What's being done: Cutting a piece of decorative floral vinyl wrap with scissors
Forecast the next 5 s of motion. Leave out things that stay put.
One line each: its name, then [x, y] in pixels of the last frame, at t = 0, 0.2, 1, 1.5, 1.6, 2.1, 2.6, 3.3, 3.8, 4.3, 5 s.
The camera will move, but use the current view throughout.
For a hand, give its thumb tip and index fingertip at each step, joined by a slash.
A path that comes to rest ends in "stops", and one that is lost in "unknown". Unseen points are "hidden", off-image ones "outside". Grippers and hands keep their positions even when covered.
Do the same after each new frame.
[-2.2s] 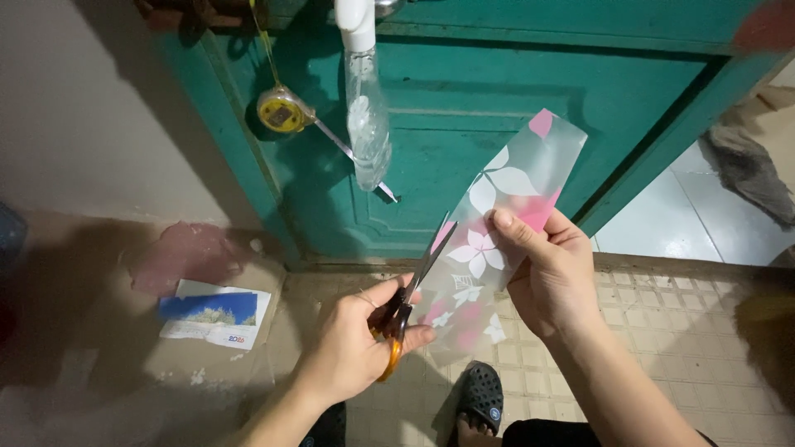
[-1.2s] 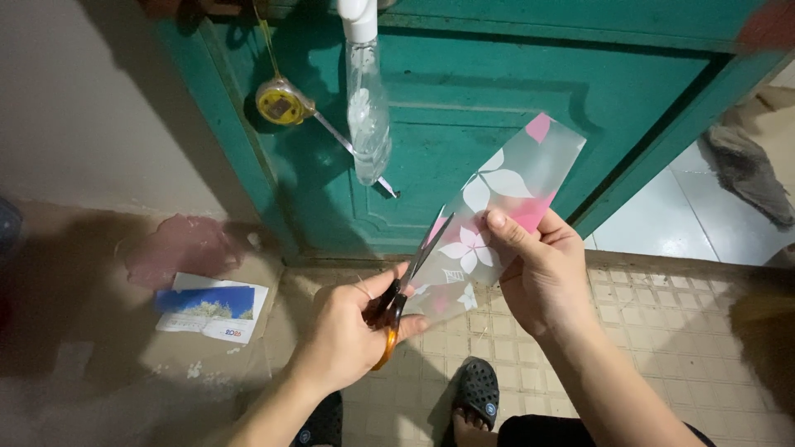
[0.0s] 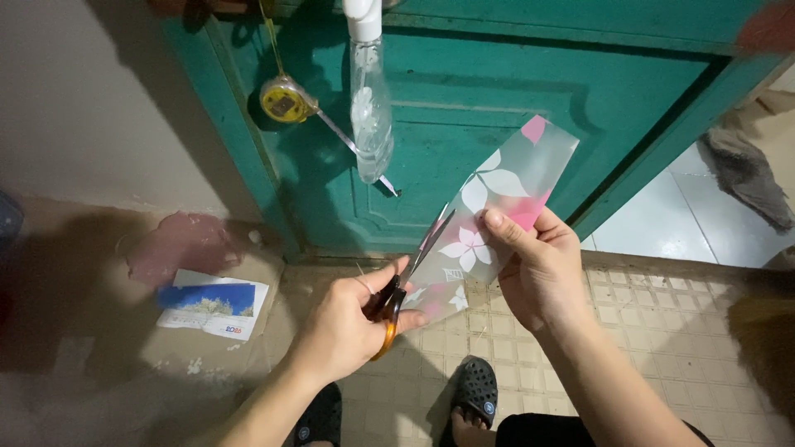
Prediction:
orange-handled scissors: [401, 284] [400, 283] [400, 280] [400, 278] [400, 278] [397, 277] [395, 275] [368, 259] [372, 270] [354, 252] [360, 246]
floral vinyl sheet: [491, 223] [489, 225] [483, 227] [481, 226] [480, 226] [473, 230] [465, 234] [451, 238] [435, 314] [429, 308] [449, 273]
left hand: [423, 322]/[407, 260] [420, 321]/[404, 259] [422, 317]/[404, 256] [420, 317]/[404, 258] [422, 317]/[405, 257] [421, 312]/[398, 258] [425, 311]/[401, 252] [407, 282]/[386, 234] [409, 310]/[398, 254] [389, 296]/[379, 242] [400, 281]/[384, 234]
right hand: [490, 218]/[493, 200] [486, 219]/[490, 205] [481, 222]/[484, 205] [480, 221]/[483, 206] [479, 222]/[483, 206] [472, 225]/[475, 209] [455, 224]/[466, 217] [445, 233]/[461, 223] [456, 262]/[439, 218] [442, 283]/[464, 264] [455, 245]/[480, 238]

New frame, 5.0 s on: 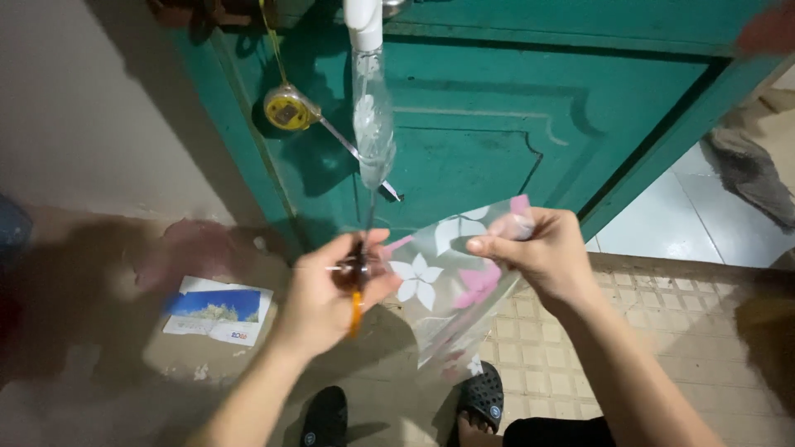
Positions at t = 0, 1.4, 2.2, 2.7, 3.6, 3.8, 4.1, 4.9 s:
orange-handled scissors: [364, 250] [349, 224] [363, 254] [367, 263] [388, 293] [387, 292] [386, 289] [382, 285]
floral vinyl sheet: [452, 276] [431, 213] [483, 267] [498, 262] [519, 245] [517, 246] [516, 247] [507, 250]
left hand: [404, 284]/[387, 238] [386, 245]/[364, 216] [405, 279]/[391, 240] [402, 284]/[394, 250] [411, 338]/[412, 284] [409, 335]/[410, 284] [406, 330]/[409, 279] [407, 325]/[404, 278]
right hand: [458, 248]/[482, 241] [472, 189]/[477, 209] [497, 238]/[514, 227] [516, 228]/[520, 225] [548, 210]/[558, 213] [547, 211]/[555, 214] [546, 211]/[556, 215] [518, 217]/[535, 216]

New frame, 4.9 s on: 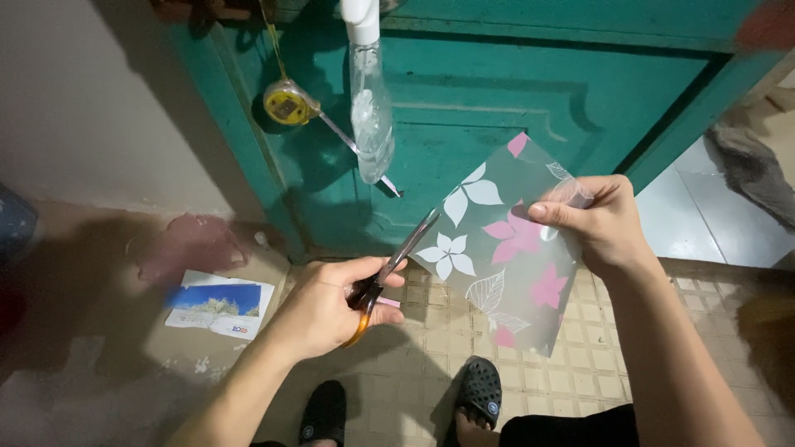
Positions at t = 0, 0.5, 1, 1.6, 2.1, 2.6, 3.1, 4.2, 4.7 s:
orange-handled scissors: [380, 279] [382, 275] [381, 272] [382, 271] [382, 268] [379, 267] [381, 264] [380, 260] [377, 258]
floral vinyl sheet: [504, 245] [501, 248] [495, 251] [487, 254] [480, 257] [472, 259] [466, 262] [456, 274] [449, 281]
left hand: [404, 318]/[401, 272] [412, 319]/[405, 268] [412, 316]/[402, 264] [412, 315]/[399, 256] [411, 318]/[399, 256] [408, 313]/[395, 255] [408, 314]/[395, 253] [408, 314]/[389, 239] [410, 310]/[393, 236]
right hand: [515, 212]/[532, 211] [507, 215]/[525, 212] [502, 219]/[518, 216] [492, 226]/[509, 220] [484, 230]/[500, 223] [476, 233]/[493, 227] [467, 239]/[488, 231] [451, 252]/[467, 241] [437, 259]/[452, 250]

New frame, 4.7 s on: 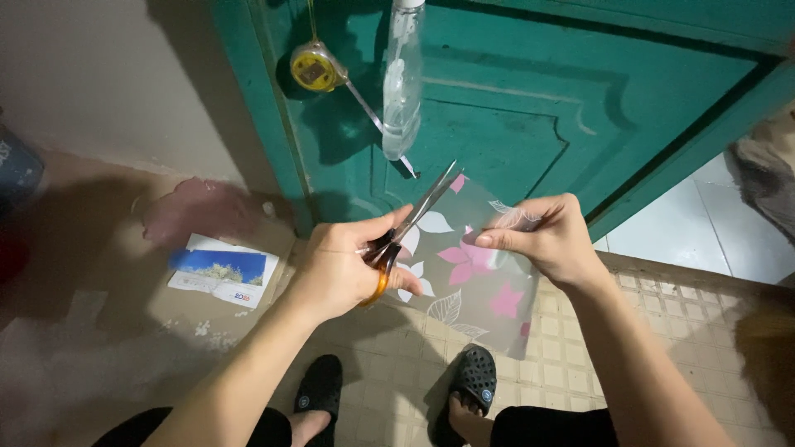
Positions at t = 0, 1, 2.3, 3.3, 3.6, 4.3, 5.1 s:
orange-handled scissors: [396, 237] [356, 210] [270, 192] [288, 199] [328, 237] [318, 197] [376, 240]
floral vinyl sheet: [470, 267] [475, 250] [381, 260] [525, 177] [578, 180] [566, 210] [468, 274]
left hand: [426, 293]/[414, 216] [407, 251]/[384, 186] [311, 176]/[291, 165] [315, 180]/[305, 177] [348, 221]/[347, 247] [373, 210]/[356, 177] [429, 259]/[417, 227]
right hand: [459, 243]/[475, 235] [493, 222]/[512, 220] [436, 322]/[429, 292] [575, 159]/[573, 122] [744, 149]/[754, 120] [762, 193]/[756, 197] [540, 214]/[564, 155]

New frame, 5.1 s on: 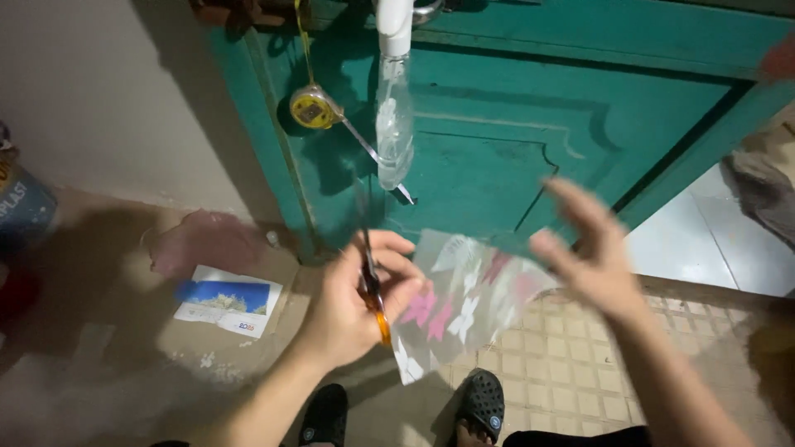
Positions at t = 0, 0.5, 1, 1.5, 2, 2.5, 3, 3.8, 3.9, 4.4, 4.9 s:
orange-handled scissors: [370, 268] [382, 274] [367, 263] [418, 315] [432, 323] [433, 315] [402, 292] [362, 194] [362, 198] [340, 214] [342, 224]
floral vinyl sheet: [460, 298] [448, 320] [484, 334] [490, 344] [493, 341] [480, 345] [474, 309] [443, 289] [437, 303] [435, 293] [456, 274]
left hand: [421, 285]/[409, 254] [432, 296]/[421, 259] [423, 292]/[408, 250] [453, 380]/[443, 326] [461, 381]/[468, 295] [473, 379]/[452, 306] [412, 265]/[437, 258] [403, 203]/[385, 178] [399, 219]/[385, 188] [387, 231]/[369, 198] [388, 240]/[374, 208]
right hand: [528, 237]/[549, 180] [450, 287]/[472, 284] [469, 274]/[485, 286] [469, 300]/[484, 300] [472, 296]/[486, 293] [457, 306]/[474, 296] [463, 272]/[474, 266] [454, 210]/[477, 194] [436, 227]/[446, 208] [455, 240]/[460, 251] [486, 240]/[497, 251]

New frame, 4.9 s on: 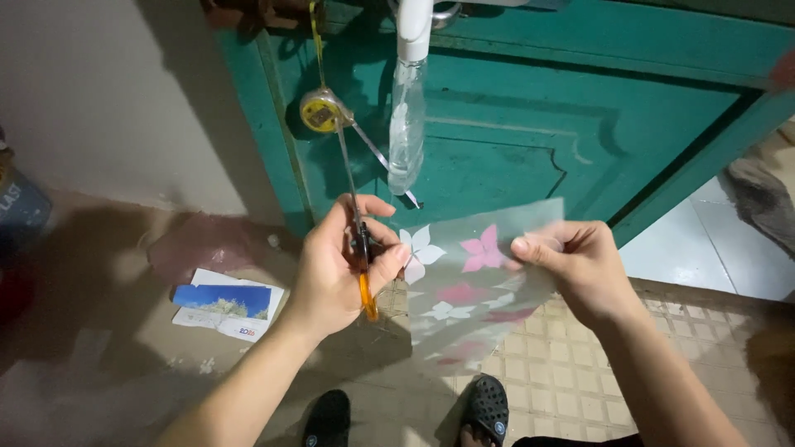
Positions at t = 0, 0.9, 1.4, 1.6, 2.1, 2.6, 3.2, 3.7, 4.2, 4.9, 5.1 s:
orange-handled scissors: [358, 232] [388, 249] [372, 239] [365, 236] [364, 252] [366, 271] [366, 267] [368, 268] stops
floral vinyl sheet: [472, 283] [486, 281] [450, 287] [447, 280] [485, 253] [482, 255] [479, 258] [472, 261] [470, 262] [459, 267] [455, 268]
left hand: [406, 249]/[390, 216] [429, 269]/[418, 232] [420, 255]/[404, 237] [410, 247]/[393, 230] [399, 281]/[395, 245] [386, 315]/[386, 280] [378, 312]/[382, 280] [376, 319]/[384, 280] [382, 317]/[385, 279] [385, 325]/[376, 285] [387, 322]/[376, 282]
right hand: [501, 248]/[512, 259] [500, 236]/[516, 234] [465, 263]/[468, 247] [465, 252]/[473, 254] [501, 229]/[521, 232] [501, 232]/[520, 233] [494, 239]/[514, 236] [489, 246]/[508, 241] [487, 246]/[506, 242] [474, 254]/[491, 248] [470, 256]/[488, 249]

